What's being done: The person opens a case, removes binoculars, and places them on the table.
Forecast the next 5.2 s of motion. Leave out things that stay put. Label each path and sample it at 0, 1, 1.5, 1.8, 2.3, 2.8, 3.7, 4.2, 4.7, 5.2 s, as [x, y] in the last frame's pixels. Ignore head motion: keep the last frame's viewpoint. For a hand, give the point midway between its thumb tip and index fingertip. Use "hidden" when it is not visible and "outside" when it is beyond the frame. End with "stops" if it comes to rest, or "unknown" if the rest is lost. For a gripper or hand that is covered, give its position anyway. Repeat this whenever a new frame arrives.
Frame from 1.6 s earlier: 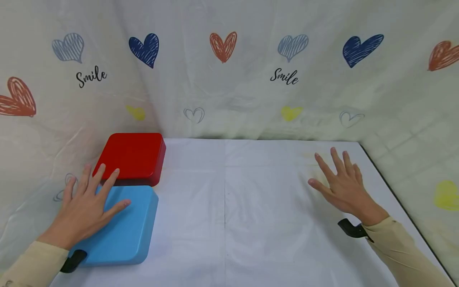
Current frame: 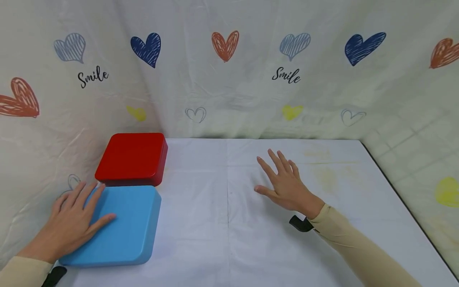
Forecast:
blue case lid: [114, 222] [114, 222] [114, 222] [114, 222] [118, 219] [121, 220] [145, 218] [155, 216] [165, 214] [175, 212]
blue case base: [115, 230] [115, 230] [115, 230] [115, 229] [119, 227] [122, 227] [147, 225] [156, 223] [167, 222] [176, 219]
left hand: [114, 201] [99, 212] [96, 221] [96, 222] [102, 217] [104, 215] [130, 209] [138, 208] [149, 205] [157, 202]
right hand: [263, 174] [213, 190] [188, 201] [171, 212] [160, 222] [160, 222] [184, 217] [190, 215] [200, 215] [208, 212]

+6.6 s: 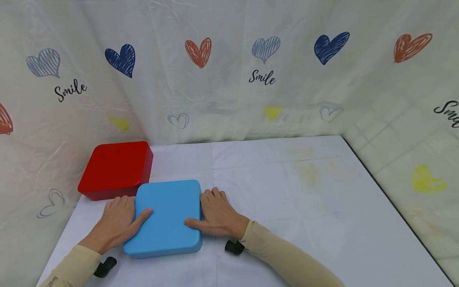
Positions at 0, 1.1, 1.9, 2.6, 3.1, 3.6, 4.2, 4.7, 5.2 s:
blue case lid: [166, 216] [169, 215] [176, 214] [185, 213] [194, 212] [209, 209] [223, 207] [228, 205] [233, 204]
blue case base: [166, 223] [170, 223] [177, 221] [185, 220] [195, 219] [209, 216] [224, 214] [229, 212] [233, 211]
left hand: [149, 207] [152, 208] [159, 208] [166, 208] [177, 208] [189, 206] [204, 204] [209, 202] [214, 201]
right hand: [200, 214] [203, 214] [210, 213] [218, 212] [227, 208] [239, 203] [253, 202] [258, 201] [262, 201]

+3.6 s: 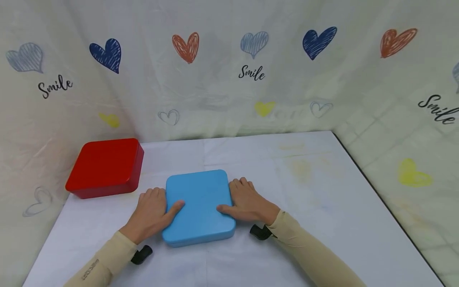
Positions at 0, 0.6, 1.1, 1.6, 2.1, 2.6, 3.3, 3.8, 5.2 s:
blue case lid: [199, 205] [213, 203] [218, 201] [223, 200] [226, 200] [226, 200] [234, 199] [242, 197] [258, 189]
blue case base: [199, 212] [214, 210] [219, 208] [223, 207] [226, 207] [226, 207] [234, 206] [242, 204] [258, 195]
left hand: [179, 203] [194, 200] [199, 199] [204, 198] [207, 197] [208, 198] [215, 196] [224, 195] [241, 185]
right hand: [229, 199] [243, 198] [248, 197] [252, 196] [255, 196] [256, 196] [263, 194] [270, 194] [286, 185]

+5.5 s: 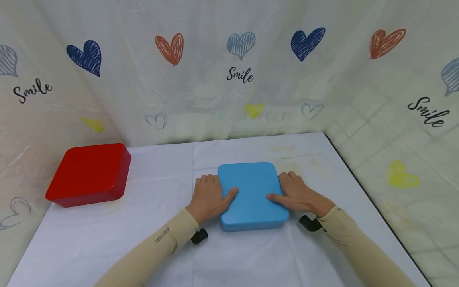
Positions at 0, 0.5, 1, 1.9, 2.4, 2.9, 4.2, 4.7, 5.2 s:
blue case lid: [251, 193] [260, 192] [264, 191] [271, 192] [274, 194] [279, 198] [287, 211] stops
blue case base: [251, 200] [259, 199] [263, 199] [270, 199] [274, 201] [278, 205] [286, 218] stops
left hand: [232, 189] [242, 189] [245, 189] [251, 189] [255, 190] [259, 196] [261, 209] [257, 194] [257, 197]
right hand: [279, 188] [287, 187] [291, 186] [297, 186] [301, 188] [306, 193] [320, 199] [317, 191] [315, 192]

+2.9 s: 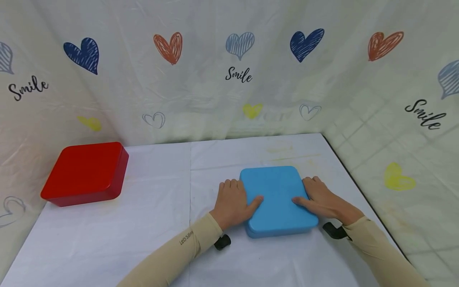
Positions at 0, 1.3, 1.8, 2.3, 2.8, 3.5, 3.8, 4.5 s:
blue case lid: [277, 199] [285, 211] stops
blue case base: [276, 206] [284, 218] stops
left hand: [257, 196] [259, 209] [255, 194] [255, 198] stops
right hand: [303, 193] [317, 200] [314, 191] [313, 193] [314, 195] [313, 197] stops

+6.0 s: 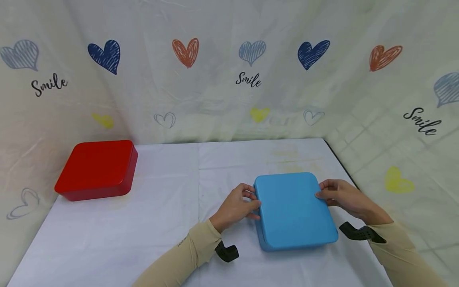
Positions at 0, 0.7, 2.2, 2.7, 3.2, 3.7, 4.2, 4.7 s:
blue case lid: [294, 209] [291, 203] [283, 186] [279, 178] [277, 172] [277, 167] [275, 161] [274, 157]
left hand: [265, 197] [262, 192] [254, 177] [250, 170] [250, 164] [249, 158] [248, 153] [248, 149]
right hand: [323, 194] [320, 185] [312, 170] [308, 163] [306, 158] [305, 153] [303, 147] [302, 145]

